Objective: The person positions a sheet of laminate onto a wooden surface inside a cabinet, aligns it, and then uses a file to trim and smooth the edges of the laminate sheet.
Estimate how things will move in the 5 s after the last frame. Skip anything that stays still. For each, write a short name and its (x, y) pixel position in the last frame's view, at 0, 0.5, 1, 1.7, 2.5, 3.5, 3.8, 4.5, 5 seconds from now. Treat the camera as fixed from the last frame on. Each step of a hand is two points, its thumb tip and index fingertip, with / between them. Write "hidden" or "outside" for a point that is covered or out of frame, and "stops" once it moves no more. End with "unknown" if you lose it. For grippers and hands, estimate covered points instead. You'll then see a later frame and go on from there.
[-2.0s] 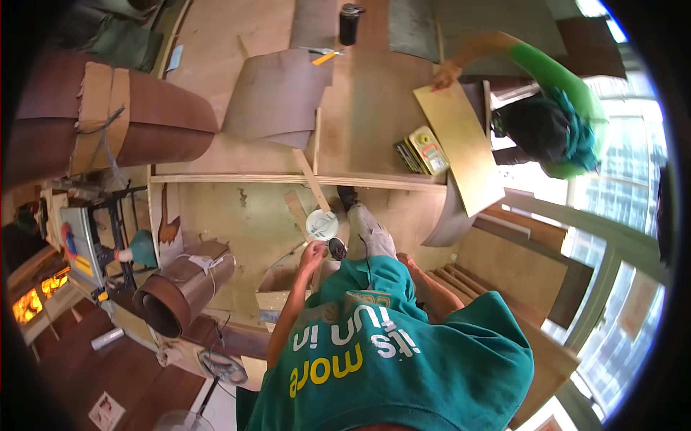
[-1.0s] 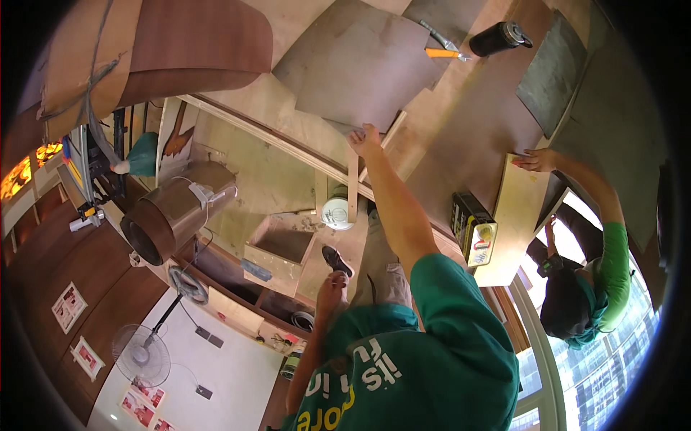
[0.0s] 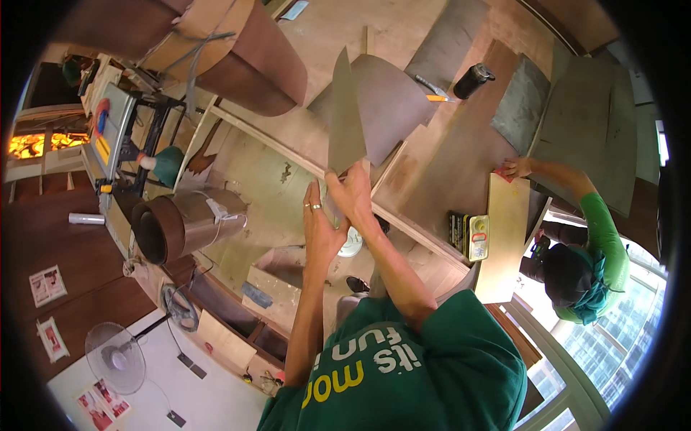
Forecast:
glossy metallic laminate sheet: (345, 119) (251, 364) (267, 419) outside outside outside outside stops
left hand: (343, 210)/(319, 184) (251, 329)/(256, 321) (279, 399)/(283, 387) outside outside outside outside outside outside
right hand: (331, 171)/(340, 160) (314, 273)/(315, 251) (312, 312)/(301, 304) outside outside outside outside outside outside

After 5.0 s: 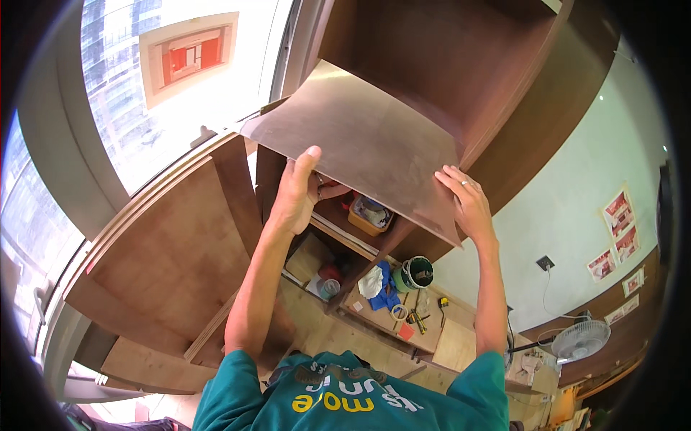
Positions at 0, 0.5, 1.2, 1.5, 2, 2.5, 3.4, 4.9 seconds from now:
glossy metallic laminate sheet: (362, 145) (352, 154) (356, 165) (351, 165) (356, 161) (345, 160) (292, 261) (445, 417)
left hand: (317, 145)/(332, 139) (315, 176)/(324, 165) (300, 203)/(304, 187) (300, 210)/(302, 192) (315, 208)/(316, 195) (318, 221)/(323, 217) (268, 314)/(266, 323) (470, 378)/(459, 372)
right hand: (456, 190)/(442, 177) (419, 116)/(415, 101) (412, 109)/(404, 104) (414, 110)/(406, 105) (415, 105)/(409, 100) (408, 97)/(402, 92) (309, 110)/(300, 88) outside

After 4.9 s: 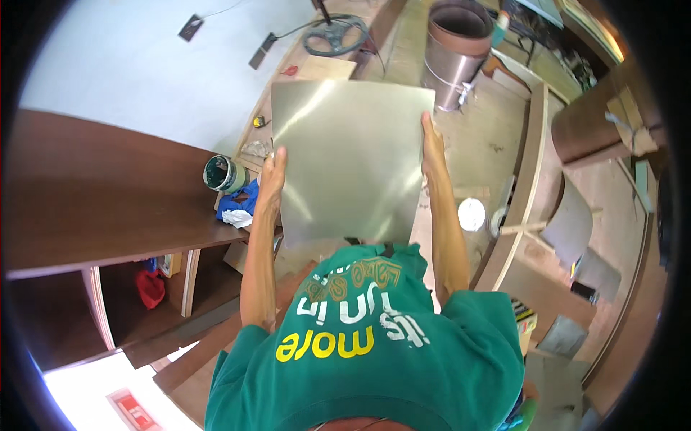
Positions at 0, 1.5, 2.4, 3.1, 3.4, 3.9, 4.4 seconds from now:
glossy metallic laminate sheet: (351, 162) (269, 143) (296, 78) (313, 78) (312, 70) (310, 68) (302, 73)
left hand: (283, 146)/(287, 149) (253, 169)/(253, 164) (267, 103)/(272, 101) (285, 99)/(289, 98) (289, 105)/(293, 104) (291, 110)/(291, 110) (293, 111)/(294, 112)
right hand: (425, 111)/(411, 116) (344, 164)/(343, 165) (350, 134)/(347, 138) (351, 100)/(351, 102) (347, 97)/(347, 100) (344, 105)/(347, 106) (346, 106)/(351, 105)

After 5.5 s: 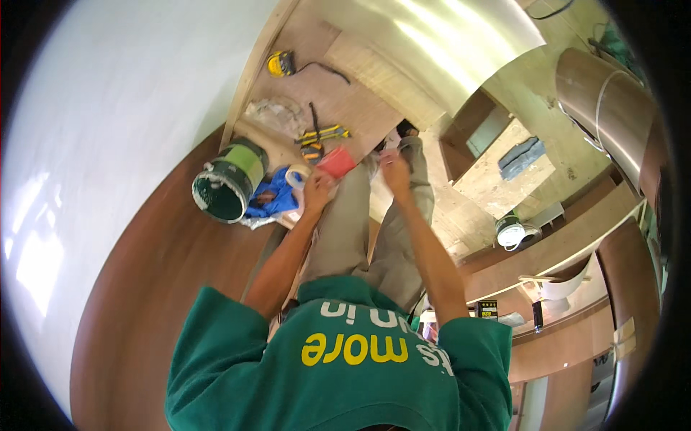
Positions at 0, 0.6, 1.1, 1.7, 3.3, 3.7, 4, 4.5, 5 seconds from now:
red plastic spreader: (337, 163) (335, 164) (350, 167) (281, 161) (291, 163) stops
roll of masking tape: (298, 177) (298, 177) (300, 178) (305, 183) (314, 193) stops
long metal file: (533, 207) (533, 207) (533, 207) (533, 207) (533, 207) (533, 207) (533, 207) (533, 207) (529, 181)
left hand: (327, 178)/(327, 175) (311, 178)/(308, 180) (314, 187)/(313, 186) (326, 188)/(322, 183) (404, 207)/(404, 201) (416, 213)/(415, 206) (453, 195)/(452, 187) (533, 142)/(534, 137) (546, 160)/(548, 155)
right hand: (382, 157)/(382, 154) (344, 162)/(350, 155) (369, 163)/(372, 158) (293, 150)/(293, 139) (412, 223)/(421, 218) (413, 232)/(417, 226) (459, 219)/(461, 211) (485, 218)/(487, 216) (508, 175)/(506, 177)

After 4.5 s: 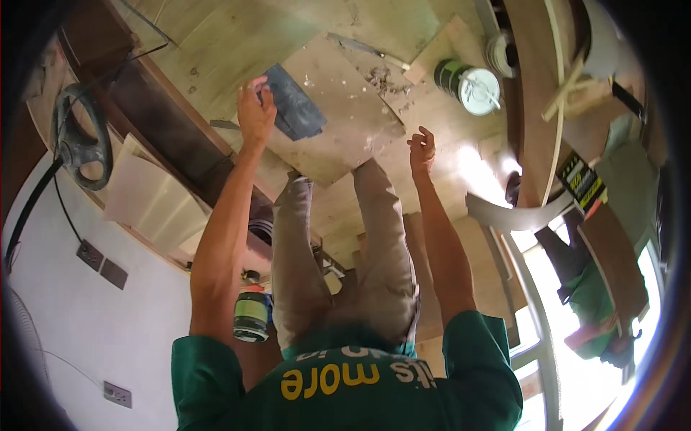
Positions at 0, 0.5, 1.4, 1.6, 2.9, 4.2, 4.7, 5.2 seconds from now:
glossy metallic laminate sheet: (151, 199) (151, 199) (151, 199) (151, 199) (151, 199) (151, 199) (158, 188) (161, 183)
long metal file: (369, 50) (388, 51) (405, 81) (440, 160) (406, 222) (243, 172) (222, 172) (220, 169)
yellow utility knife: hidden hidden hidden hidden (222, 261) hidden hidden (210, 270)
left hand: (266, 85)/(264, 78) (308, 46)/(304, 38) (308, 49)/(303, 41) (295, 47)/(289, 35) (227, 266)/(218, 260) (204, 254)/(201, 244) (136, 146)/(127, 136) (138, 137)/(134, 127)
right hand: (416, 135)/(419, 128) (398, 56)/(400, 60) (413, 109)/(418, 104) (429, 187)/(430, 182) (401, 238)/(401, 238) (263, 217)/(267, 212) (217, 205)/(223, 201) (216, 199)/(221, 196)

